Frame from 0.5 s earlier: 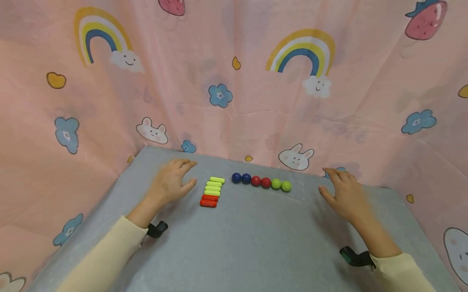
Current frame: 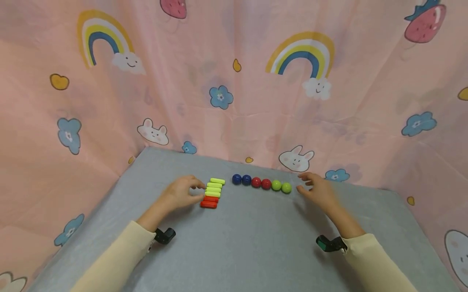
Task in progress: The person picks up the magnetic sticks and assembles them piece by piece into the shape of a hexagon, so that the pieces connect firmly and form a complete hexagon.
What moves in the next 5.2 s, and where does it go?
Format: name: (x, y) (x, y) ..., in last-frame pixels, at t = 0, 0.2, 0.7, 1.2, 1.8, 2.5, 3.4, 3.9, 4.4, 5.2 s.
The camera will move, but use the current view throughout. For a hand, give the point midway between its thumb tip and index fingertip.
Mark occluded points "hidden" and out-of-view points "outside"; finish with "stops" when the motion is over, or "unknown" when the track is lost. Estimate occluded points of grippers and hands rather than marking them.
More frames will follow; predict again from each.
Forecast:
green ball: (287, 188) (287, 188) (287, 188) (287, 191) (279, 202) (268, 209) (262, 212) (263, 215) (266, 216) (269, 215)
red magnetic stick: (209, 205) (209, 205) (210, 205) (209, 205) (211, 207) (222, 206) (243, 209) (248, 211) (252, 212) (256, 212)
left hand: (212, 192) (214, 198) (215, 204) (215, 205) (216, 205) (229, 206) (249, 209) (255, 210) (257, 211) (245, 180)
right hand: (304, 181) (296, 182) (290, 184) (291, 189) (283, 200) (272, 208) (266, 211) (266, 214) (268, 215) (272, 215)

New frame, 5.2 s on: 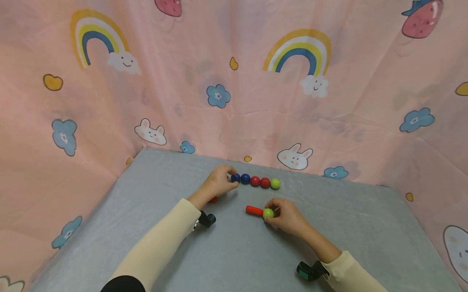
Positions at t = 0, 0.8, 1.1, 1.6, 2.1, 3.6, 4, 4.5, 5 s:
red magnetic stick: (254, 211) (255, 210) (255, 210) (256, 211) (256, 210) (261, 213) stops
blue ball: (235, 178) (236, 177) (236, 177) (238, 181) (237, 202) (248, 207) (248, 209) (251, 209) (252, 208)
left hand: (244, 179) (245, 177) (245, 177) (247, 182) (246, 203) (257, 207) (255, 208) (234, 202) (219, 200)

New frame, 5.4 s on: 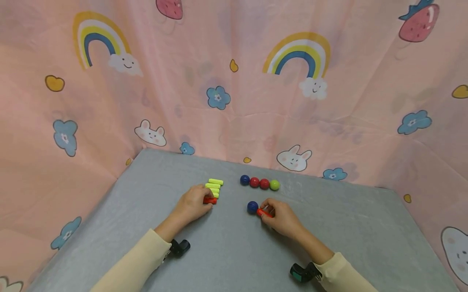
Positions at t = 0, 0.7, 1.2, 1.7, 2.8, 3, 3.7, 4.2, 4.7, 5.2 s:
red magnetic stick: (264, 214) (263, 214) (263, 213) (263, 212) (264, 214) (265, 214) (271, 226) stops
blue ball: (252, 208) (252, 207) (254, 206) (253, 205) (255, 208) (257, 207) (264, 206) (266, 206) stops
red magnetic stick: (210, 200) (209, 201) (215, 202) (232, 205) (244, 208) (245, 206) (251, 204) (253, 202) stops
left hand: (219, 202) (218, 201) (223, 203) (240, 206) (254, 209) (255, 206) (250, 189) (251, 178) (253, 178) (252, 185)

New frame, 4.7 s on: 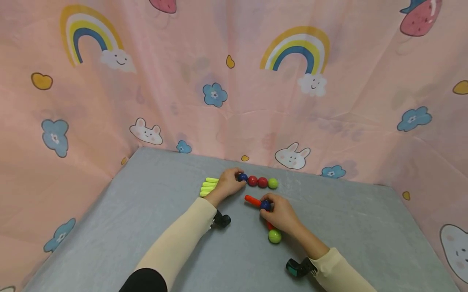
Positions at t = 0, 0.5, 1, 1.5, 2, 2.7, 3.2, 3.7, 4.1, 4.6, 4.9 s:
green ball: (275, 236) (276, 236) (276, 236) (278, 236) (279, 239) (274, 248) (273, 250) (262, 248) stops
red magnetic stick: (270, 226) (270, 227) (271, 228) (272, 229) (275, 229) (275, 233) (277, 235) (272, 235) stops
red magnetic stick: (253, 200) (253, 201) (252, 203) (253, 206) (256, 206) (260, 207) (264, 207) stops
blue ball: (242, 177) (240, 184) (239, 200) (239, 203) (243, 203) (249, 202) (255, 203) (260, 202) stops
yellow magnetic stick: (205, 194) (205, 194) (205, 194) (205, 194) (205, 194) (205, 194) (205, 194) (209, 195) (210, 196) (212, 197) (219, 200)
left hand: (251, 176) (250, 184) (248, 200) (248, 205) (251, 203) (243, 199) (222, 193) (219, 194) (219, 196) (221, 197) (229, 201)
right hand: (268, 206) (265, 205) (265, 205) (265, 206) (256, 206) (259, 204) (263, 203) (269, 202) stops

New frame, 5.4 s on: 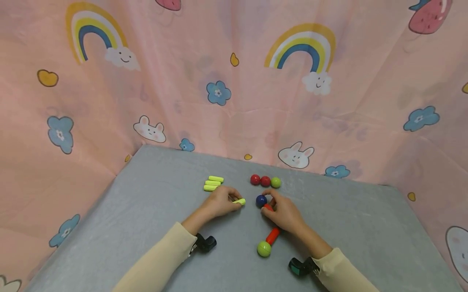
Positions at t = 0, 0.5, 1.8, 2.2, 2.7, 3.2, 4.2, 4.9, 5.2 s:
red magnetic stick: (268, 208) (266, 207) hidden hidden (280, 224) hidden hidden hidden hidden
blue ball: (261, 201) (258, 202) (266, 200) (271, 202) stops
yellow magnetic stick: (239, 202) (245, 203) (253, 200) (258, 198) (260, 199) (260, 200) (260, 202) stops
red ball: (255, 180) (255, 180) (255, 180) (255, 180) (255, 180) (255, 179) (246, 192) (245, 203) (246, 203)
left hand: (248, 202) (255, 203) (257, 193) (257, 181) (259, 176) (262, 178) (253, 192) (253, 203) (253, 202)

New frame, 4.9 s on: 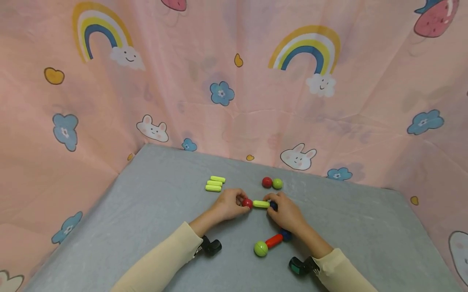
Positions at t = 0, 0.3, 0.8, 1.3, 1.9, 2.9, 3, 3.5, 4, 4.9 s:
green ball: (261, 249) (261, 249) (261, 249) (258, 244) (251, 242) (250, 241) stops
red magnetic stick: (274, 241) (275, 241) (275, 241) (273, 241) (267, 242) (266, 243) stops
blue ball: (287, 235) (286, 236) (286, 235) (288, 237) (283, 243) (282, 244) (282, 244) (282, 245) (280, 249) (280, 250)
yellow magnetic stick: (261, 204) (261, 205) (263, 204) (270, 204) (273, 206) (272, 206) (272, 206) (272, 206) (273, 208) (277, 207)
red ball: (247, 204) (248, 204) (250, 203) (256, 200) (260, 200) (260, 200) (260, 200) (261, 200) (265, 201) (270, 201)
yellow magnetic stick: (214, 188) (214, 188) (214, 188) (214, 188) (214, 190) (240, 200) (243, 201) (251, 204) (255, 203) (256, 204)
left hand: (255, 204) (255, 203) (246, 195) (225, 190) (222, 190) (249, 201) (251, 202) (259, 204) (262, 203) (268, 180)

